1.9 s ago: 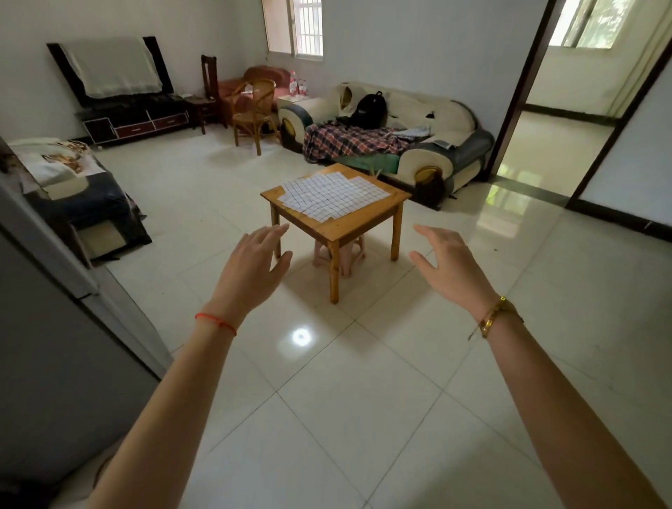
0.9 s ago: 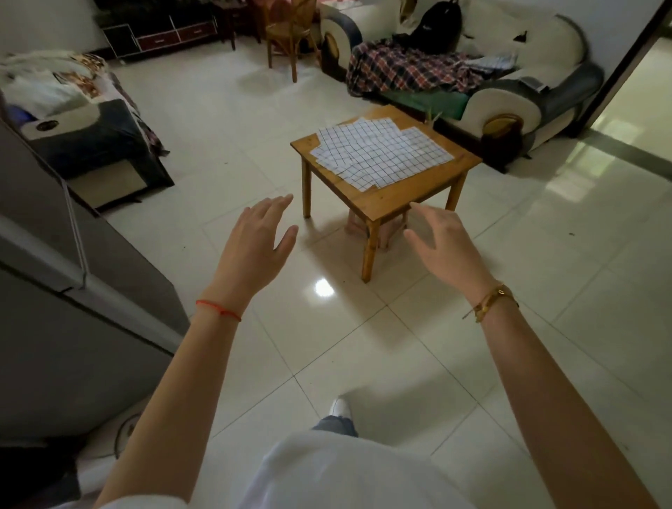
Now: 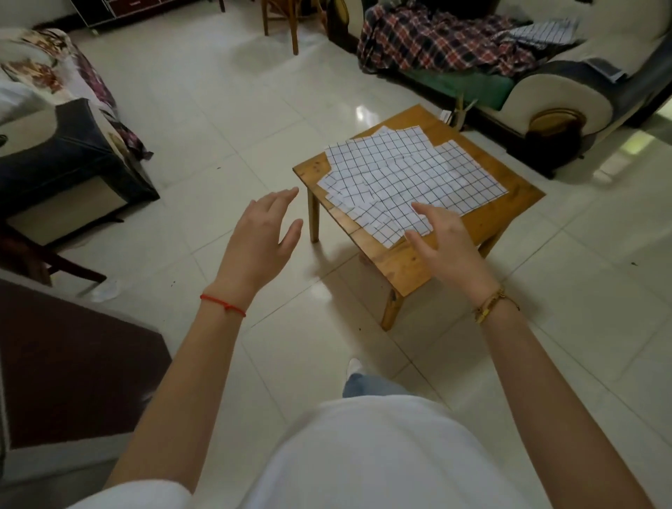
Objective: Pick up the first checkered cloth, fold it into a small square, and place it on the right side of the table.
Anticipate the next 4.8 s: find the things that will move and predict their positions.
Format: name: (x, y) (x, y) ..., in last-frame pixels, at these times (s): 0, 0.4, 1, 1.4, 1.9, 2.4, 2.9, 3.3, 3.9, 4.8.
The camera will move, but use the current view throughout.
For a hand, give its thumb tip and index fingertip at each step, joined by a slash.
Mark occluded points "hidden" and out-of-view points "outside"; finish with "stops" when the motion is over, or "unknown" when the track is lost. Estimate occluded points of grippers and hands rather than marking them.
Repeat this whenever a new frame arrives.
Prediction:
white checkered cloth: (438, 186) (438, 186) (438, 186) (438, 186) (438, 186) (438, 186) (428, 199) (426, 201) (439, 174) (443, 92)
left hand: (297, 221)/(292, 189) (314, 134)/(314, 112) (349, 80)/(358, 67) (379, 84)/(391, 73) (426, 92)/(437, 83) (456, 129)/(464, 122) (452, 146)/(460, 142) (451, 148)/(453, 145) (454, 119)/(455, 117) (428, 47)/(432, 47)
right hand: (408, 230)/(414, 204) (403, 153)/(410, 138) (409, 112)/(423, 109) (423, 115)/(436, 114) (469, 126)/(478, 127) (499, 169)/(505, 171) (499, 189)/(508, 189) (501, 190)/(504, 192) (508, 165)/(511, 165) (508, 94)/(508, 95)

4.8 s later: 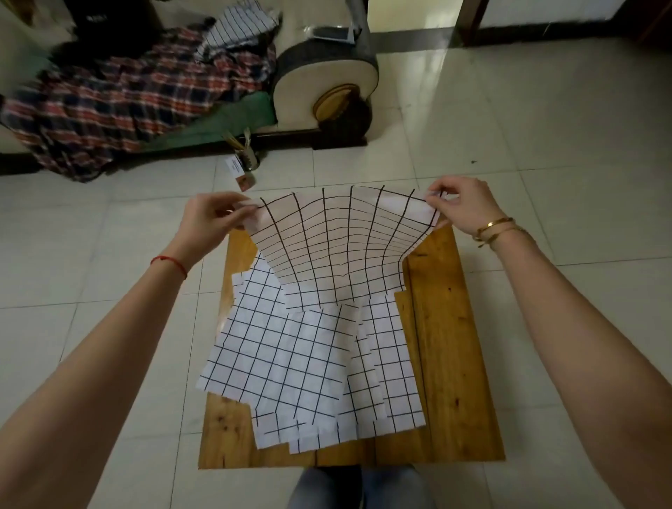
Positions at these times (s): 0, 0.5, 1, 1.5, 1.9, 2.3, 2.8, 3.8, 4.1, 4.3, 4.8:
white checkered cloth: (339, 250) (328, 281) (334, 317) (345, 314) (342, 317) (339, 327) (336, 347) (338, 365) (339, 366) (341, 367) (336, 346)
left hand: (254, 210)/(258, 205) (227, 231)/(237, 229) (260, 236)/(260, 235) (282, 243)/(280, 242) (284, 261)/(286, 259) (272, 298)/(274, 296) (276, 377)/(280, 372) (265, 361)/(268, 359) (267, 339)/(267, 354) (274, 334)/(271, 354) (269, 317)/(267, 329)
right hand: (428, 197)/(428, 197) (428, 235)/(424, 232) (415, 240)/(417, 237) (410, 234)/(410, 236) (410, 255)/(410, 257) (403, 286)/(404, 287) (403, 355)/(401, 356) (392, 327)/(390, 327) (378, 297)/(384, 297) (376, 295)/(383, 305) (384, 291)/(384, 294)

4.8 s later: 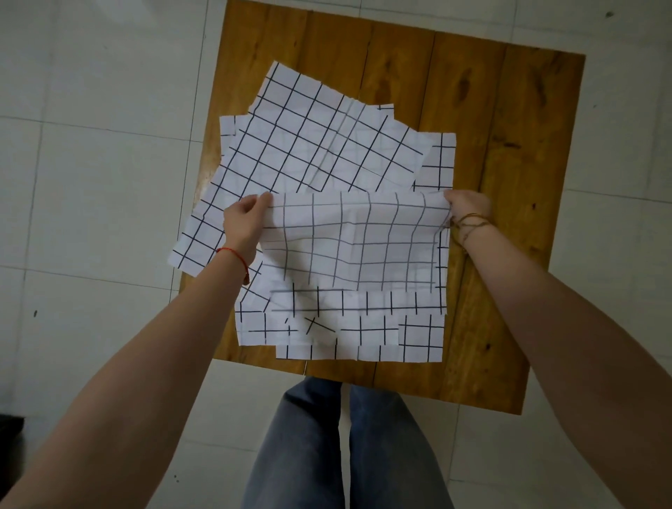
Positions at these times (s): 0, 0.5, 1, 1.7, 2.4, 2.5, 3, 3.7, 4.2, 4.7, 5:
left hand: (271, 196)/(266, 212) (286, 199)/(285, 201) (287, 222)/(268, 187) (284, 234)/(266, 229) (292, 228)/(289, 212) (299, 230)/(297, 211) (300, 240)/(287, 222) (293, 237)/(275, 217) (290, 229)/(284, 236) (282, 222)/(279, 241) (284, 227)/(273, 238)
right hand: (443, 192)/(442, 197) (451, 190)/(454, 189) (432, 208)/(462, 189) (363, 226)/(364, 190) (359, 240)/(365, 199) (359, 240)/(365, 198) (361, 243)/(369, 197) (356, 254)/(355, 187) (355, 243)/(364, 183) (347, 229)/(362, 177) (352, 220)/(363, 176)

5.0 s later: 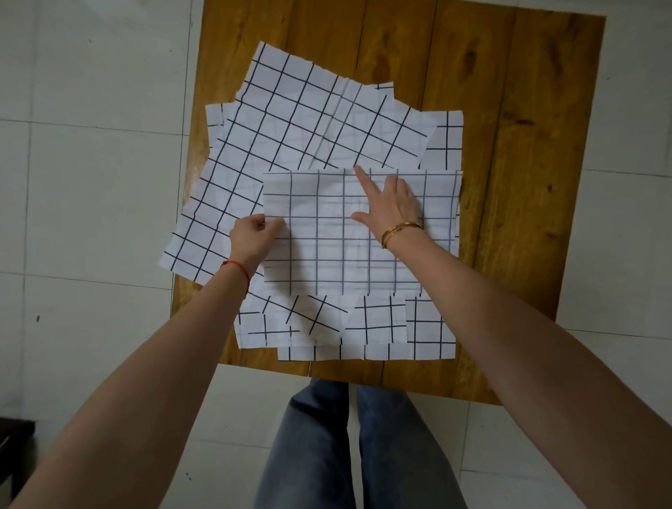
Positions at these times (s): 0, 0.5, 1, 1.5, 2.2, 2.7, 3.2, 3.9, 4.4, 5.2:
white checkered cloth: (360, 233) (360, 233) (360, 232) (361, 232) (360, 231) (360, 231) (365, 231) (403, 233) (405, 235) (410, 233)
left hand: (280, 222)/(268, 234) (279, 212)/(258, 199) (330, 210)/(333, 177) (284, 203)/(284, 174) (280, 178)/(273, 164) (298, 191)/(273, 177) (304, 183)/(303, 180) (419, 197)/(412, 184) (360, 204)/(360, 190) (373, 212)/(361, 200)
right hand: (353, 211)/(363, 163) (403, 198)/(412, 161) (364, 207)/(367, 175) (422, 197)/(435, 170) (364, 216)/(366, 171) (362, 218)/(365, 170) (360, 223)/(365, 171) (439, 172)/(430, 189) (450, 187)/(451, 191) (457, 176)/(461, 182)

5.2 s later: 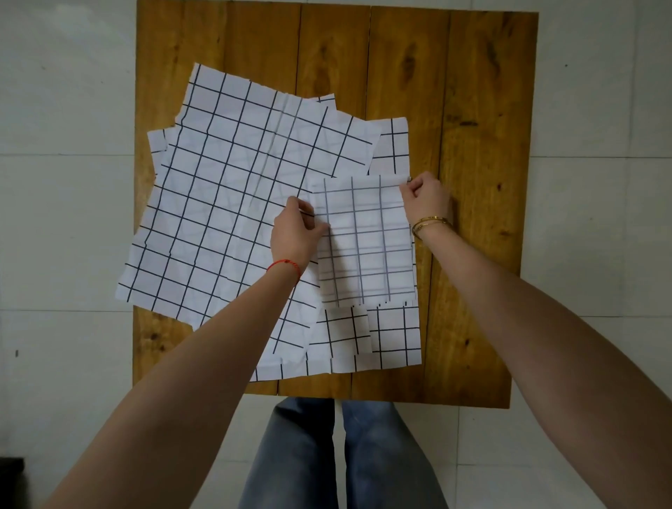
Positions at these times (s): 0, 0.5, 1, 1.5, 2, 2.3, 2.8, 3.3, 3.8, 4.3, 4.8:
white checkered cloth: (364, 241) (362, 241) (356, 223) (356, 237) (356, 251) (356, 252) (355, 253) (356, 252) (356, 254) (356, 252) (345, 244)
left hand: (324, 224)/(311, 213) (319, 242)/(308, 233) (312, 225)/(297, 217) (297, 224)/(304, 223) (313, 247)/(309, 228) (307, 262)/(313, 231) (306, 266)/(314, 233) (301, 269)/(316, 237) (308, 230)/(310, 222) (317, 225)/(315, 221) (296, 217)/(295, 217)
right hand: (405, 181)/(411, 186) (390, 179)/(391, 165) (386, 161)/(387, 160) (388, 206)/(384, 197) (405, 263)/(389, 262) (396, 266)/(390, 260) (351, 252)/(338, 221) (393, 250)/(394, 220) (354, 224)/(354, 216) (342, 221)/(342, 221) (381, 210)/(382, 214)

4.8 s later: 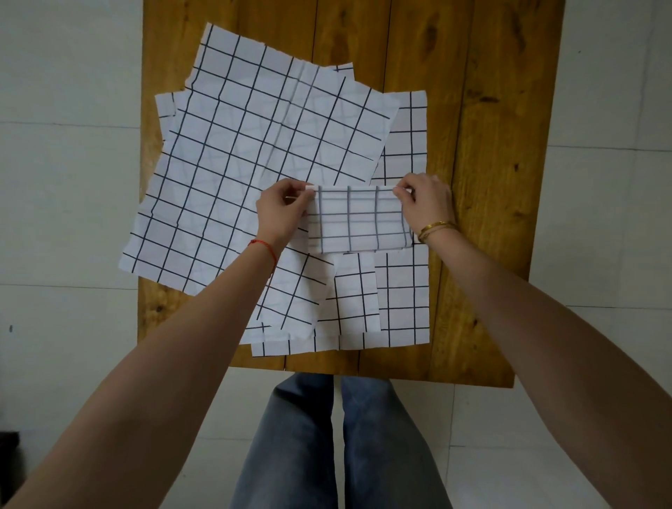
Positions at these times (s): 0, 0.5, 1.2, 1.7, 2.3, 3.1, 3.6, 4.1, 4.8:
white checkered cloth: (359, 219) (358, 217) (358, 219) (358, 218) (353, 224) (374, 293) (455, 412) outside outside
left hand: (311, 189)/(309, 190) (317, 239)/(309, 201) (313, 243)/(305, 208) (320, 229)/(305, 223) (314, 216)/(306, 208) (346, 276)/(344, 263) (443, 400)/(435, 369) outside/(640, 457) outside
right hand: (398, 186)/(397, 191) (362, 232)/(357, 222) (402, 273)/(394, 247) (394, 190)/(397, 176) (381, 212)/(381, 204) (419, 295)/(413, 282) (493, 429)/(487, 415) outside outside

